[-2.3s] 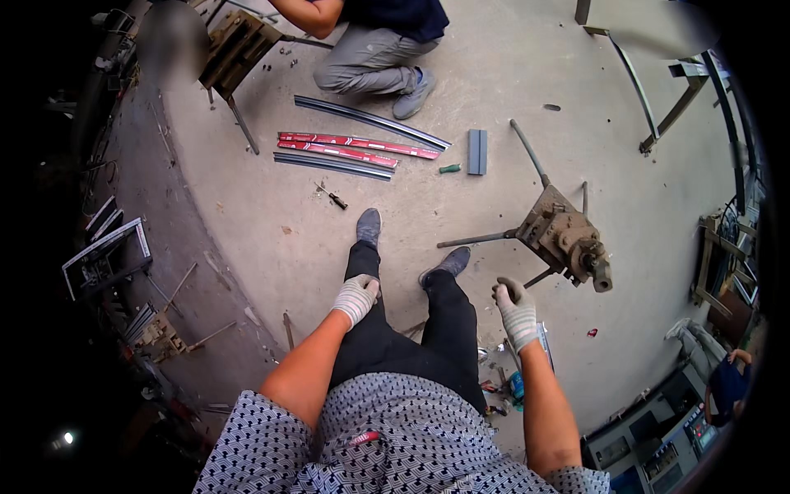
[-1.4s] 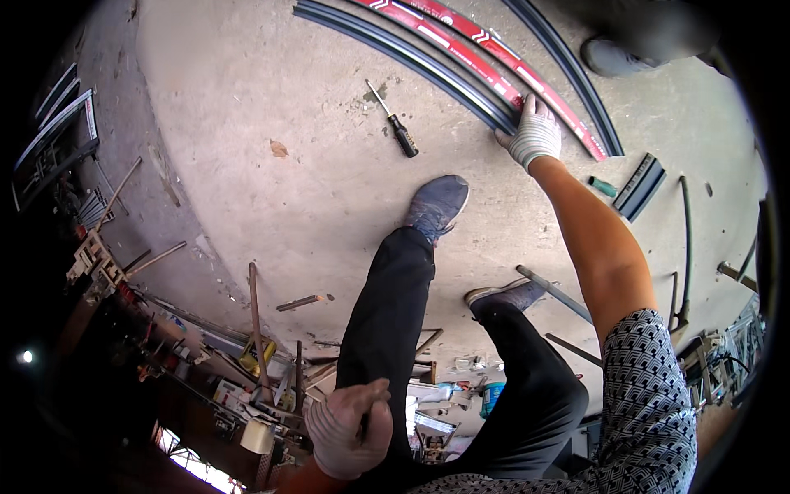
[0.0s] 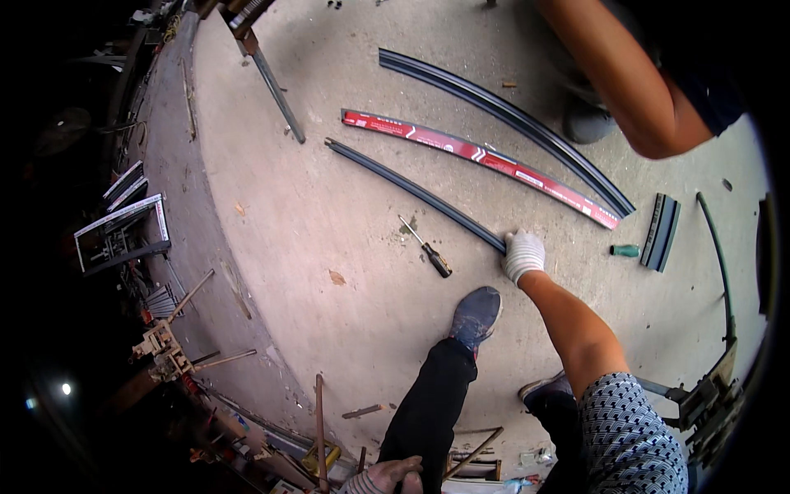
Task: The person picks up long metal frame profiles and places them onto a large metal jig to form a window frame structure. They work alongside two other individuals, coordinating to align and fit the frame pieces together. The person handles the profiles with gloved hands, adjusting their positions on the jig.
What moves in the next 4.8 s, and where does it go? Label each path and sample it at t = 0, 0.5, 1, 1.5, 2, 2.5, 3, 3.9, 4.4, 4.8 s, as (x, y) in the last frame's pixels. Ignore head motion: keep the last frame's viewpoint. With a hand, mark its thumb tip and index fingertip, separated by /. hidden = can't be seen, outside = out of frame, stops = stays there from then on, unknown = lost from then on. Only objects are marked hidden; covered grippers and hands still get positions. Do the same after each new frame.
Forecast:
short grey metal profile with red film: (426, 194) (439, 227) outside hidden hidden hidden hidden hidden hidden hidden
short grey metal profile with red film: (423, 198) (434, 232) outside hidden hidden hidden hidden hidden hidden hidden
left hand: (409, 470)/(415, 458) (426, 457)/(426, 447) (477, 453)/(475, 436) outside/(487, 471) unknown
right hand: (513, 245)/(510, 242) (523, 310)/(526, 303) outside/(581, 490) outside unknown

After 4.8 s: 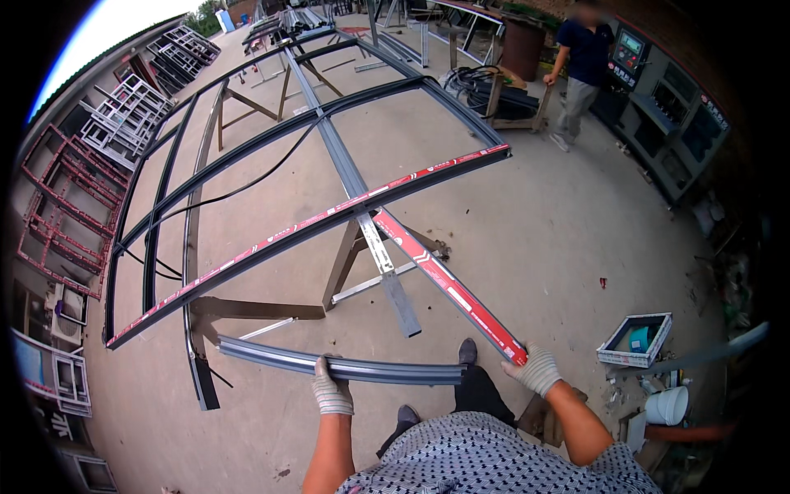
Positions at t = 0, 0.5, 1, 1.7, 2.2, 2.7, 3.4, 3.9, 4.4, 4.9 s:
short grey metal profile with red film: (451, 285) (462, 217) (443, 191) (434, 180) (428, 173) (458, 87) (433, 162) (432, 177) (434, 184) (433, 161)
short grey metal profile with red film: (339, 368) (370, 311) (385, 262) (381, 244) (395, 234) (384, 239) (372, 260) (374, 280) (370, 272) (374, 263)
left hand: (320, 356)/(327, 355) (347, 304)/(352, 304) (364, 252)/(370, 255) (357, 239)/(363, 242) (371, 231)/(375, 232) (359, 232)/(363, 237) (360, 253)/(362, 258) (354, 273)/(358, 277) (355, 264)/(359, 269) (360, 256)/(364, 261)
right hand: (505, 364)/(523, 347) (536, 251)/(538, 240) (516, 185)/(515, 177) (493, 151)/(489, 145) (490, 152)/(485, 146) (447, 123)/(449, 125) (394, 173)/(396, 180) (386, 187)/(389, 198) (388, 194)/(389, 203) (400, 164)/(403, 173)

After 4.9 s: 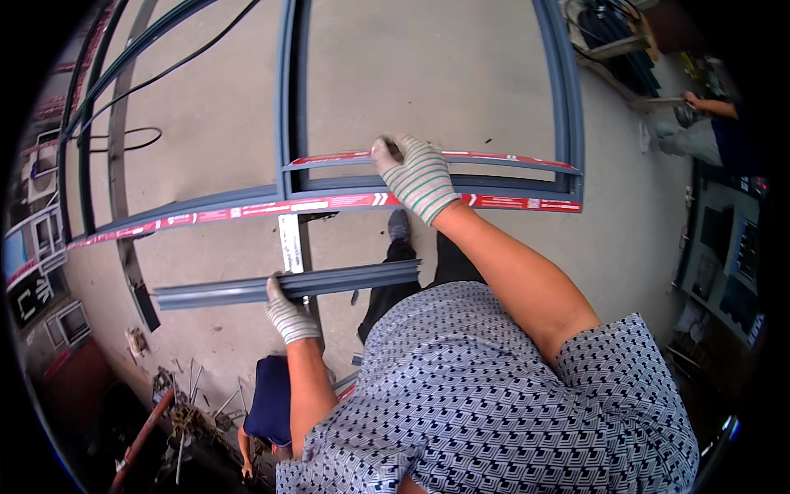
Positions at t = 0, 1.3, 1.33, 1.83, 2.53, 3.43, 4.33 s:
short grey metal profile with red film: (438, 158) (463, 194) (463, 195) (453, 200) (406, 198) (427, 190) (427, 190)
short grey metal profile with red film: (286, 287) (325, 254) (324, 255) (316, 261) (329, 241) (299, 140) (345, 48)
left hand: (269, 277)/(277, 273) (287, 225)/(298, 222) (286, 225)/(297, 222) (284, 230)/(296, 226) (306, 222)/(312, 225) (345, 162)/(354, 155) (366, 126)/(365, 121)
right hand: (371, 146)/(377, 151) (426, 198)/(433, 194) (425, 198)/(433, 195) (421, 201)/(425, 199) (434, 192)/(441, 187) (413, 219)/(407, 198) (390, 183)/(397, 164)

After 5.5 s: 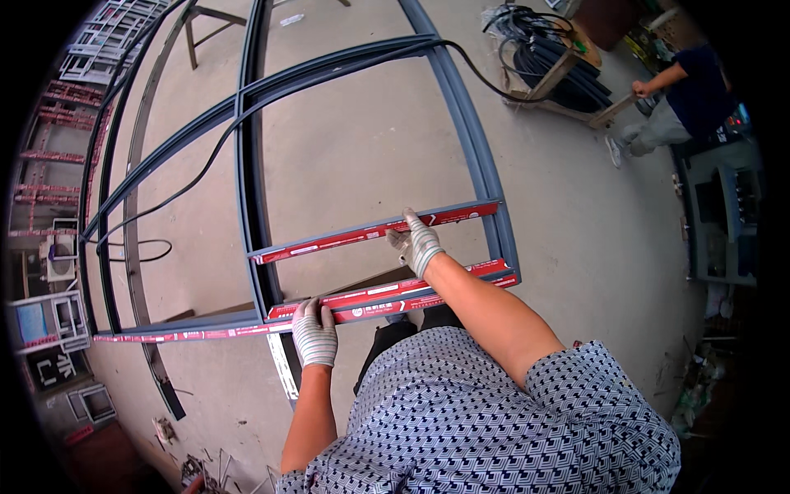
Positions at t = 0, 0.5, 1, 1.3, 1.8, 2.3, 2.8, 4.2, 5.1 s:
short grey metal profile with red film: (377, 231) (352, 214) (345, 157) (339, 118) (346, 80) (342, 65) (340, 60) (331, 62) (345, 59)
right hand: (404, 208)/(404, 218) (408, 188)/(407, 200) (396, 141)/(397, 151) (389, 104)/(388, 114) (376, 68)/(376, 76) (368, 50)/(369, 58) (367, 45)/(371, 52) (367, 47)/(370, 51) (369, 56)/(373, 61)

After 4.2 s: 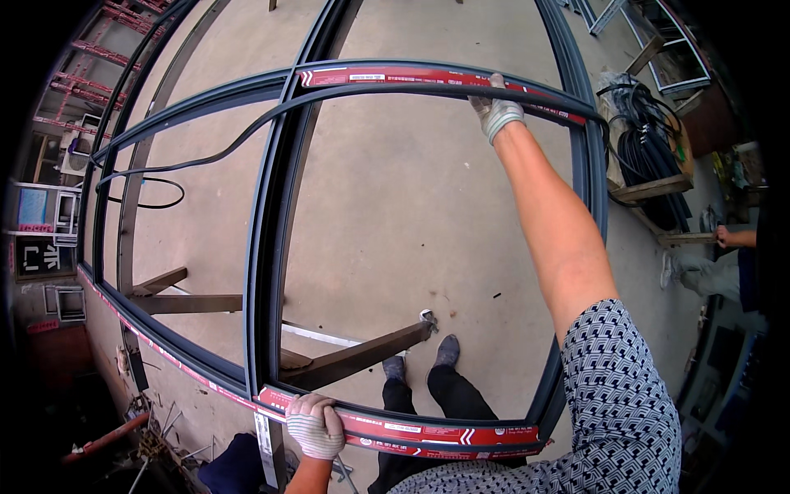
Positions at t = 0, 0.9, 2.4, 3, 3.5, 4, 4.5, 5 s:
short grey metal profile with red film: (444, 79) (463, 82) (479, 83) stops
left hand: (329, 409)/(330, 405) (330, 407)/(332, 403) (322, 397)/(323, 392) (417, 417)/(413, 407) (454, 419)/(450, 415) (455, 424)/(455, 420) (456, 428)/(457, 424) (423, 432)/(386, 439)
right hand: (492, 74)/(493, 80) (489, 85)/(489, 93) (571, 310)/(599, 289) (566, 303)/(587, 288) (554, 309)/(576, 294) (561, 323)/(582, 292) (548, 314)/(555, 309) (548, 322)/(555, 317)

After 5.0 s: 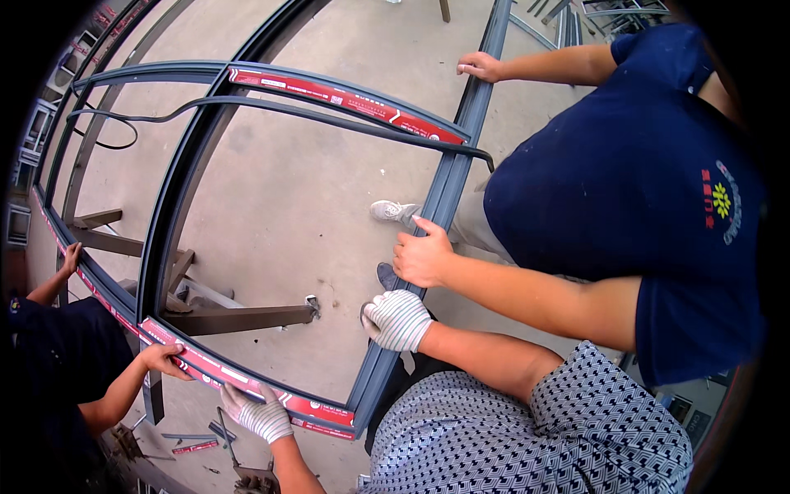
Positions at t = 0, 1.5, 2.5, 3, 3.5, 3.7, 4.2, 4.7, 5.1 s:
short grey metal profile with red film: (352, 101) (347, 97) (360, 103) (383, 92) (389, 90) (389, 91) (373, 91) (337, 120) (337, 120)
left hand: (259, 389)/(228, 385) (259, 385)/(226, 401) (258, 388)/(224, 408) (258, 395)/(225, 413) (253, 397)/(243, 410) (255, 394)/(227, 411) (256, 398)/(223, 416) (259, 372)/(228, 390) (242, 379)/(232, 381)
right hand: (371, 321)/(381, 318) (387, 125)/(390, 128) (375, 130)/(376, 129) (426, 181)/(412, 188) (458, 193)/(436, 208) (456, 199)/(433, 213) (414, 169)/(404, 177) (383, 131)/(379, 134) (323, 352)/(323, 349)

